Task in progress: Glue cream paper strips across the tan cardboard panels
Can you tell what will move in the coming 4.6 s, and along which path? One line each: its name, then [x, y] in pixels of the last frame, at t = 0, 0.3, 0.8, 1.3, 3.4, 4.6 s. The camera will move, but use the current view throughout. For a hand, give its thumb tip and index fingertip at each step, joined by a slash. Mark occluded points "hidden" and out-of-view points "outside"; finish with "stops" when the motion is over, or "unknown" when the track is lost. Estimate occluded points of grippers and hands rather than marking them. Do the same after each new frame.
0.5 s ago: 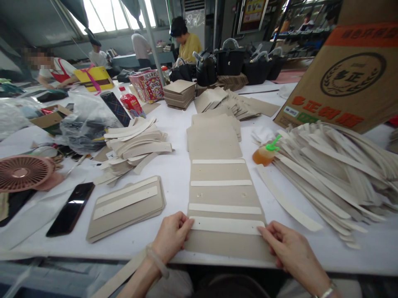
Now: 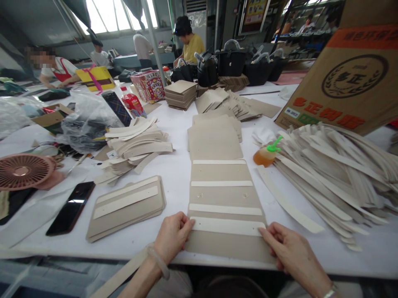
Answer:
wide cream paper strip: hidden hidden hidden hidden [226, 206] [221, 193]
left hand: [194, 219]/[189, 229] [194, 219]/[189, 231] [199, 221]/[191, 234] [194, 221]/[189, 224] [203, 201]/[192, 211] [201, 189]/[191, 199]
right hand: [260, 228]/[269, 244] [260, 228]/[268, 243] [265, 228]/[270, 242] [267, 231]/[266, 233] [260, 200]/[266, 208] [252, 194]/[258, 201]

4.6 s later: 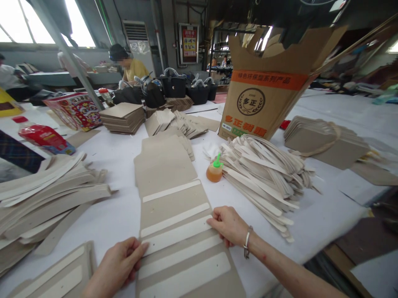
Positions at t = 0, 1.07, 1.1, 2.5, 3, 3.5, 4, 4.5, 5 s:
left hand: [151, 241]/[138, 262] [145, 245]/[139, 256] [145, 245]/[139, 256] [145, 243]/[140, 255] [145, 242]/[140, 253] [146, 245]/[139, 256] stops

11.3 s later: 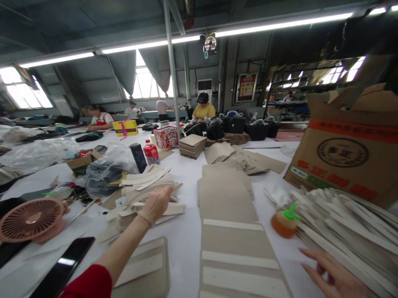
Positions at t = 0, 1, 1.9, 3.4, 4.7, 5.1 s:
left hand: [175, 197]/[175, 194] [217, 232]/[206, 241] [214, 228]/[203, 237] stops
right hand: [303, 261]/[299, 247] [268, 242]/[274, 248] [264, 241]/[269, 245] [260, 240]/[271, 251] [262, 240]/[269, 247] [265, 242]/[268, 245]

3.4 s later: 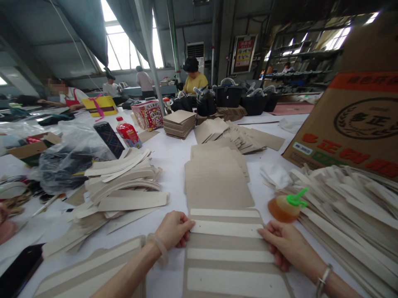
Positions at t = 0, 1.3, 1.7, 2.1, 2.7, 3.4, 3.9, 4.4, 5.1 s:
wide cream paper strip: [236, 283] [236, 283] [236, 283] [236, 283] [236, 283] [236, 283] [236, 283] [236, 283] [232, 297]
tan cardboard panel: [235, 276] [235, 276] [235, 276] [235, 276] [235, 276] [235, 276] [235, 276] [235, 276] outside
left hand: [196, 222]/[190, 229] [197, 223]/[191, 232] [200, 223]/[190, 232] [196, 223]/[190, 229] [194, 241]/[215, 236] [216, 241]/[221, 218] [219, 252]/[221, 223] outside outside
right hand: [256, 229]/[268, 241] [258, 230]/[266, 237] [261, 232]/[265, 235] [262, 231]/[264, 234] [274, 245]/[248, 232] [234, 244]/[228, 215] [235, 257]/[232, 220] outside outside

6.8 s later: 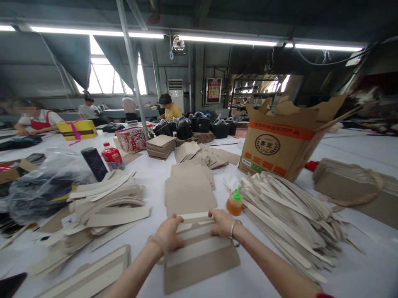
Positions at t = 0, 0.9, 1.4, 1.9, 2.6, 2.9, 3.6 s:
wide cream paper strip: [199, 248] [198, 234] [169, 261] outside outside hidden hidden
tan cardboard panel: [201, 257] [200, 240] [204, 268] outside outside hidden hidden
left hand: [184, 244]/[184, 226] [189, 220]/[185, 215] [182, 288]/[181, 268] outside/[81, 287] outside unknown
right hand: [212, 238]/[210, 221] [209, 221]/[210, 212] unknown

